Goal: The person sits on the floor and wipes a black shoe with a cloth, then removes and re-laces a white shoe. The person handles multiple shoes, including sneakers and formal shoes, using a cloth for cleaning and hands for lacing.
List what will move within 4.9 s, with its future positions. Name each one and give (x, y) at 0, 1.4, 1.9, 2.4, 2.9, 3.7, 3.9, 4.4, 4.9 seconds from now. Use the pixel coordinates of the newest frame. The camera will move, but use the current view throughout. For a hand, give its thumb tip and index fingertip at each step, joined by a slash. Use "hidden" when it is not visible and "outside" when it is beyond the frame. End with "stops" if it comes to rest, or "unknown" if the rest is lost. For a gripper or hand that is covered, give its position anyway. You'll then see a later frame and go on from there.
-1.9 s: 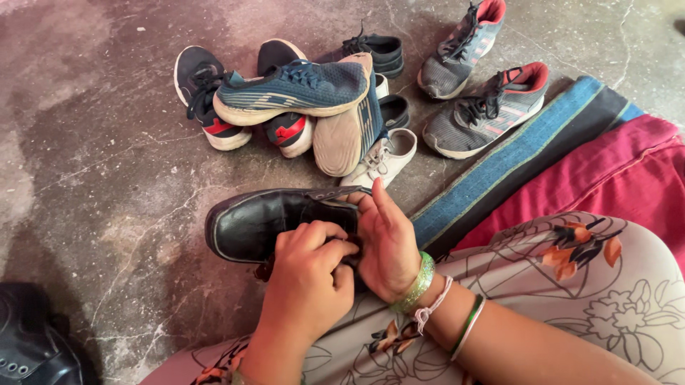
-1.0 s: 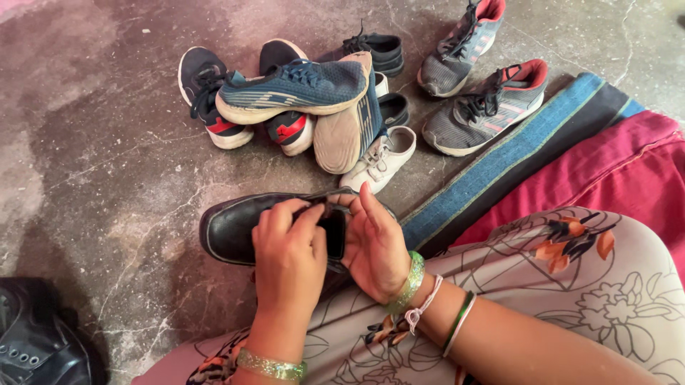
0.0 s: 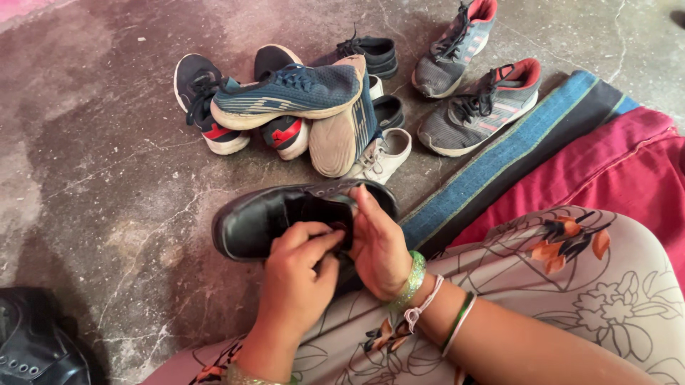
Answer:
black leather formal shoe: (300, 217) (290, 217) (311, 210) (316, 222) (302, 221) (320, 256) (330, 257) (329, 230) (326, 214)
dark maroon cloth: hidden hidden (212, 274) (213, 236) (214, 202) (322, 223) (335, 226) (284, 203) (301, 206)
left hand: (328, 256)/(339, 232) (320, 247)/(322, 249) (283, 234)/(289, 232) (299, 257)/(315, 251) (231, 235)/(224, 199) (307, 245)/(326, 214) (318, 251)/(340, 220) (285, 232)/(298, 198) (303, 235)/(318, 205)
right hand: (362, 195)/(335, 193) (337, 204)/(332, 185) (340, 203)/(336, 184) (338, 210)/(336, 190) (338, 211)/(338, 195) (340, 214)/(323, 234) (349, 212)/(322, 232) (348, 208)/(320, 213) (363, 195)/(326, 202)

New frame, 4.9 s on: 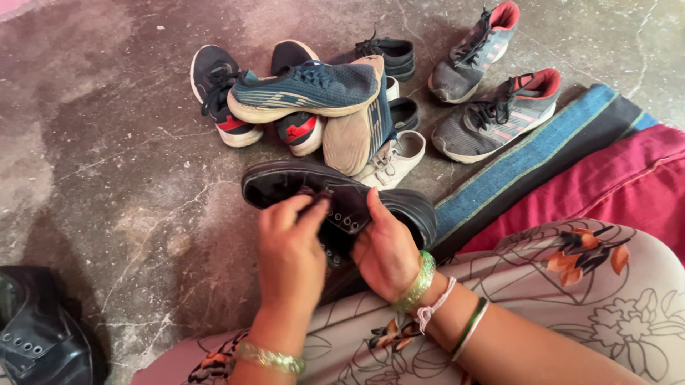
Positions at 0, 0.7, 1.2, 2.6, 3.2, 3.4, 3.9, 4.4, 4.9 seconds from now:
black leather formal shoe: (337, 209) (334, 202) (332, 204) (355, 221) (360, 218) (361, 216) (380, 218) (373, 210) (349, 201)
dark maroon cloth: (315, 199) (326, 187) (335, 178) (272, 175) (282, 190) (336, 196) (319, 186) (284, 229) (271, 188)
left hand: (315, 228)/(332, 199) (337, 243)/(352, 230) (339, 213)/(340, 185) (284, 196)/(286, 171) (294, 204)/(297, 183) (335, 220)/(344, 197) (321, 200)/(324, 183) (263, 188)/(263, 178) (277, 199)/(271, 178)
right hand: (375, 191)/(338, 196) (362, 189)/(335, 197) (335, 216)/(323, 208) (352, 210)/(340, 203) (355, 206)/(345, 200) (354, 210)/(344, 204) (337, 227)/(336, 224) (347, 213)/(340, 220) (374, 193)/(357, 188)

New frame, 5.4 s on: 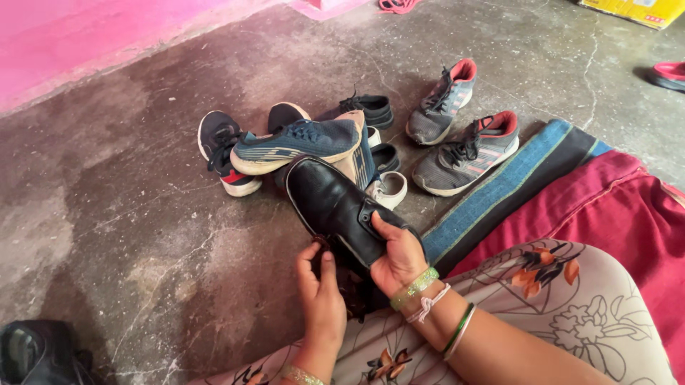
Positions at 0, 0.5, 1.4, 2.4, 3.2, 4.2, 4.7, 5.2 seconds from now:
black leather formal shoe: (345, 214) (330, 261) (333, 221) (319, 249) (345, 202) (335, 204) (319, 244) (327, 203)
dark maroon cloth: (345, 280) (257, 226) (312, 290) (274, 243) (336, 237) (325, 235) (277, 214) (336, 223)
left hand: (325, 254)/(320, 243) (267, 233)/(263, 224) (295, 252)/(292, 245) (264, 218)/(257, 206) (364, 277)/(347, 238) (339, 270)/(322, 227) (296, 241)/(274, 212) (354, 253)/(346, 229)
right hand: (374, 211)/(359, 210) (326, 252)/(315, 249) (359, 209)/(345, 207) (331, 244)/(340, 252) (359, 207)/(348, 210) (350, 209)/(340, 216) (326, 237)/(297, 242) (411, 174)/(336, 192)

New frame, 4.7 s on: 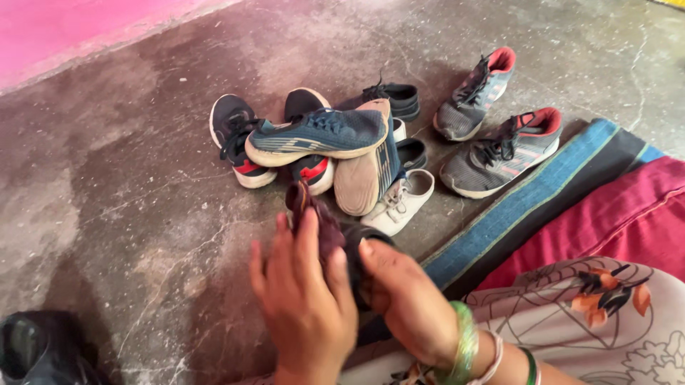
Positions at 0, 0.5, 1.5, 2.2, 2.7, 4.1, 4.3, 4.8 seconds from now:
black leather formal shoe: (359, 251) (373, 207) (417, 233) (417, 210) (427, 215) (429, 200) (420, 224) (409, 264)
dark maroon cloth: (316, 219) (375, 228) (404, 148) (374, 206) (368, 250) (401, 240) (383, 199) (362, 178)
left hand: (337, 251)/(313, 216) (397, 262)/(392, 238) (434, 143)/(419, 131) (410, 232)/(388, 204) (384, 264)/(375, 241) (424, 258)/(418, 246) (407, 238)/(402, 215) (399, 215)/(395, 195)
right hand: (368, 245)/(333, 247) (477, 179)/(382, 194) (405, 201)/(407, 189) (423, 183)/(421, 184) (452, 181)/(449, 182) (444, 185)/(436, 184) (429, 198)/(414, 200) (433, 214)/(382, 221)

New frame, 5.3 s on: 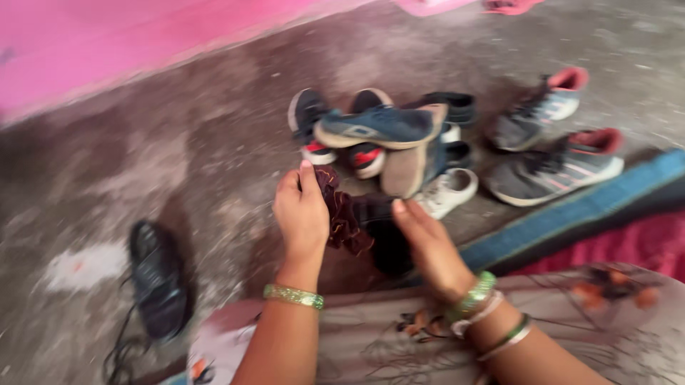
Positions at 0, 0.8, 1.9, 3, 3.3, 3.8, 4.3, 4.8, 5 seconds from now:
black leather formal shoe: (385, 230) (273, 196) (205, 287) (225, 259) (187, 317) (174, 297) stops
black leather formal shoe: (158, 278) (158, 278) (158, 278) (165, 253) (133, 305) (116, 311) stops
dark maroon cloth: (340, 212) (309, 252) stops
black shoelaces: (123, 348) (123, 348) (141, 363) outside outside (44, 357) (106, 314) hidden hidden
left hand: (305, 166)/(310, 182) (319, 268)/(254, 210) (132, 384)/outside outside outside outside (131, 275)/(103, 267) (373, 213)/(357, 190) (352, 236)/(334, 211)
right hand: (399, 206)/(382, 202) (287, 153)/(287, 151) (198, 288)/(160, 247) (188, 233)/(191, 225) (153, 294)/(156, 273) (247, 232)/(244, 228) (431, 144)/(420, 143) (444, 183)/(447, 173) (432, 174)/(439, 167)

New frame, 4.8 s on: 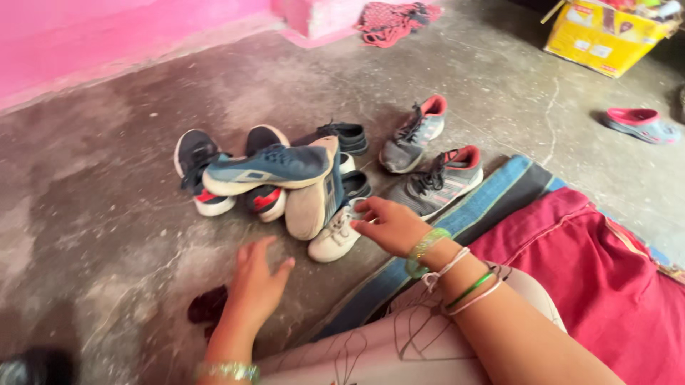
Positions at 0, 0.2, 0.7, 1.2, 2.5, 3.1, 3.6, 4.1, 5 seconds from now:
small white shoe: (337, 235) (337, 235) (361, 215) (374, 202) (362, 223) (314, 291) (306, 313) (311, 311) (314, 314)
white shoelace: (339, 227) (339, 227) hidden hidden (364, 206) (299, 299) (278, 319) (288, 303) (298, 300)
blue sneaker with beige sole: (314, 196) (314, 196) (324, 185) (346, 147) (339, 158) stops
left hand: (289, 263)/(269, 239) (273, 286)/(249, 261) (337, 247)/(298, 224) (343, 204)/(328, 191) (362, 242)/(352, 213) (311, 323)/(297, 294) (292, 294)/(289, 286) (293, 296)/(299, 293) (304, 285)/(300, 284)
right hand: (356, 224)/(359, 211) (344, 215)/(351, 204) (324, 211)/(332, 196) (332, 192)/(338, 180) (356, 186)/(361, 186) (331, 240)/(344, 243) (330, 280)/(331, 276) (315, 290)/(311, 289) (328, 300)/(326, 287)

